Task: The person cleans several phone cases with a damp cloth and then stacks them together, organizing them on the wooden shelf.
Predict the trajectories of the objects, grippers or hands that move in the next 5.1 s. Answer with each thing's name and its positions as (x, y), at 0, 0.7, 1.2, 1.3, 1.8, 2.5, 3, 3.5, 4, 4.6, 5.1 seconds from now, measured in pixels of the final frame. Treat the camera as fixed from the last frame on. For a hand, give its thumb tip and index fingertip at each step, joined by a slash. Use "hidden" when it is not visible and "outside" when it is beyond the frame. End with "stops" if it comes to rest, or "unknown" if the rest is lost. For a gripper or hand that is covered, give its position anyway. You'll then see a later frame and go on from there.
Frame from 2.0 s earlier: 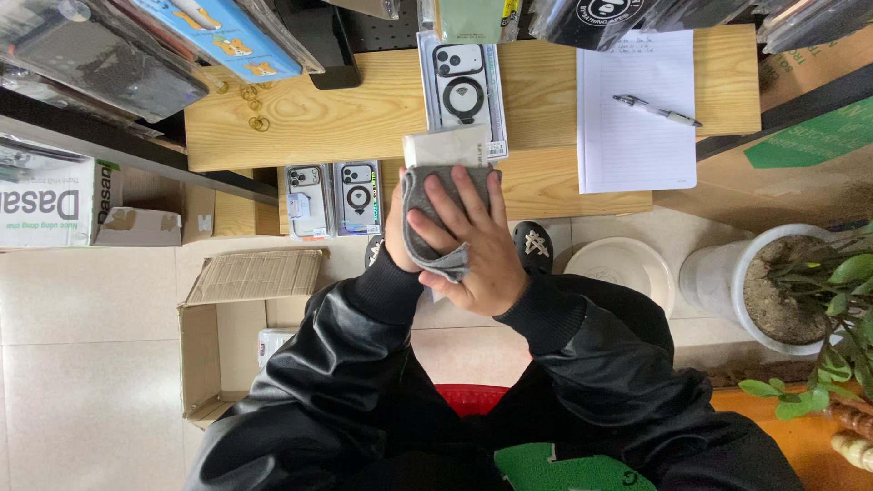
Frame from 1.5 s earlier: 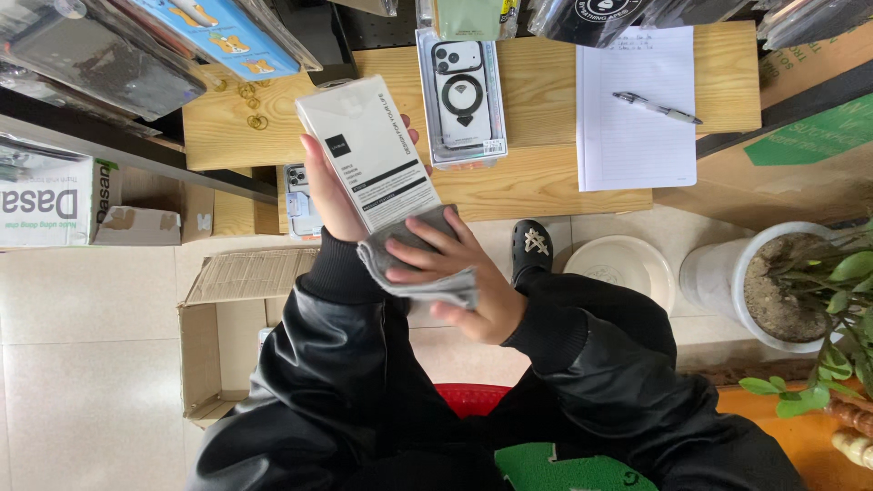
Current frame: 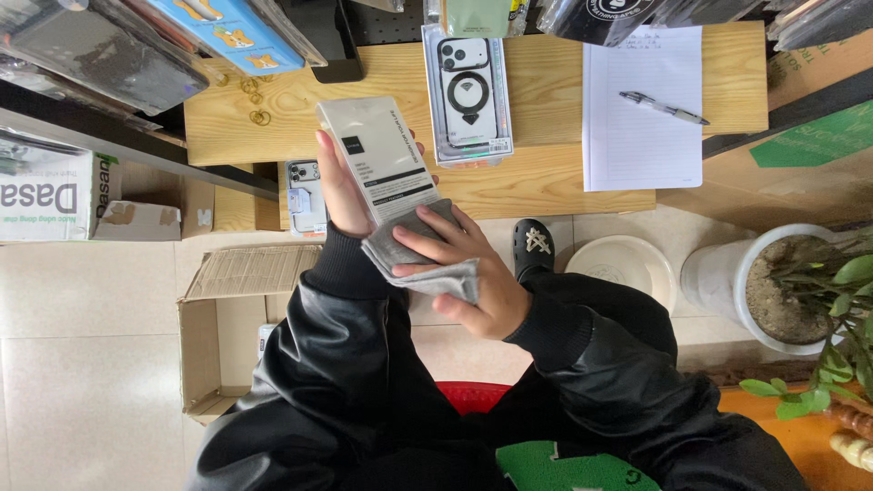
white boxed phone case: (385, 177) (480, 227) (438, 194) (417, 181) (377, 164) (434, 192) (352, 162) (432, 179) (490, 213) (467, 214) (449, 189)
gray cleaning cloth: (419, 251) (490, 168) (447, 204) (437, 217) (488, 225) (485, 179) (471, 224) (533, 201) (528, 198) (506, 189) (485, 199)
left hand: (321, 144)/(387, 130) (437, 173)/(492, 160) (377, 155)/(452, 130) (350, 148)/(441, 122) (302, 142)/(362, 106) (368, 159)/(430, 130) (293, 145)/(342, 99) (435, 191)/(410, 115) (499, 272)/(490, 172) (476, 190)/(444, 141) (446, 170)/(417, 128)
right hand: (435, 312)/(392, 281) (469, 227)/(452, 166) (435, 268)/(413, 210) (427, 280)/(402, 227) (518, 225)/(510, 197) (486, 223)/(475, 166) (474, 230)/(444, 193) (561, 215)/(517, 172) (547, 219)/(511, 169) (526, 228)/(491, 169) (472, 219)/(462, 176)

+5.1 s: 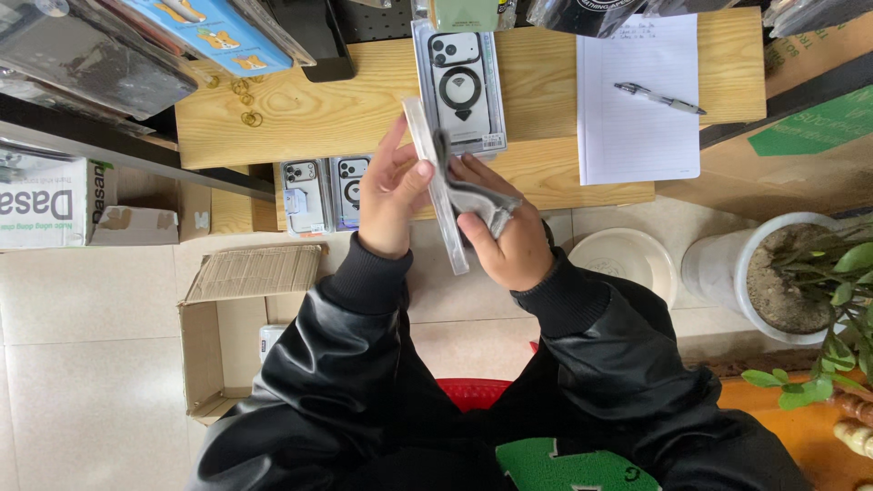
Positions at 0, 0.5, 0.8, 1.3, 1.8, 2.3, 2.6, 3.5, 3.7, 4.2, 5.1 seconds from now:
white boxed phone case: (438, 187) (458, 214) (458, 222) (385, 165) (351, 166) (361, 177) (379, 179) (365, 179) (354, 176) (333, 179) (350, 172)
gray cleaning cloth: (473, 196) (511, 173) (468, 179) (410, 246) (474, 220) (435, 222) (426, 240) (467, 225) (485, 207) (445, 245) (414, 252)
left hand: (435, 168)/(405, 126) (449, 181)/(461, 143) (429, 175)/(462, 156) (326, 143)/(389, 122) (292, 150)/(316, 127) (305, 156)/(351, 134) (326, 164)/(376, 142) (313, 163)/(367, 132) (284, 169)/(324, 130) (281, 219)/(287, 160) (294, 177)/(299, 144)
right hand: (461, 217)/(450, 174) (538, 207)/(497, 134) (456, 251)/(437, 173) (406, 320)/(369, 276) (482, 258)/(455, 204) (431, 283)/(408, 231) (417, 309)/(391, 257) (474, 239)/(446, 207) (513, 212)/(502, 200) (449, 261)/(435, 211) (416, 331)/(390, 263)

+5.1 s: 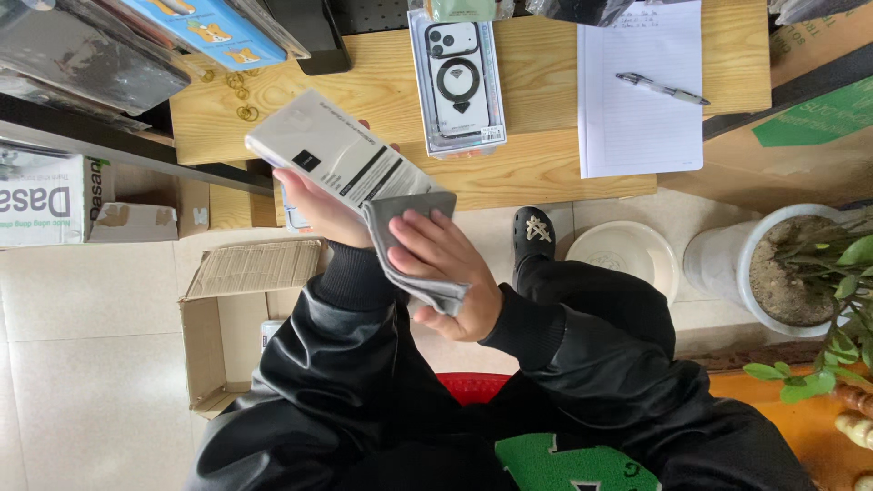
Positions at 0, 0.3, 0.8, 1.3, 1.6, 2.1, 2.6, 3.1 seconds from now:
white boxed phone case: (348, 166) (374, 165) (354, 170) (355, 164) (354, 174) (347, 168) (385, 163) (448, 190)
gray cleaning cloth: (412, 248) (425, 237) (453, 195) (409, 216) (427, 202) (457, 185) (428, 234) (496, 175)
left hand: (290, 172)/(296, 139) (324, 161)/(375, 131) (297, 157)/(341, 128) (284, 147)/(311, 130) (301, 153)/(338, 129) (286, 153)/(319, 134) (366, 142)/(343, 113) (464, 185)/(418, 125)
right hand: (414, 328)/(387, 259) (406, 279)/(387, 235) (443, 212)/(438, 182) (397, 282)/(387, 232) (410, 251)/(403, 209) (458, 197)/(455, 210) (425, 260)/(408, 226) (487, 208)/(481, 165)

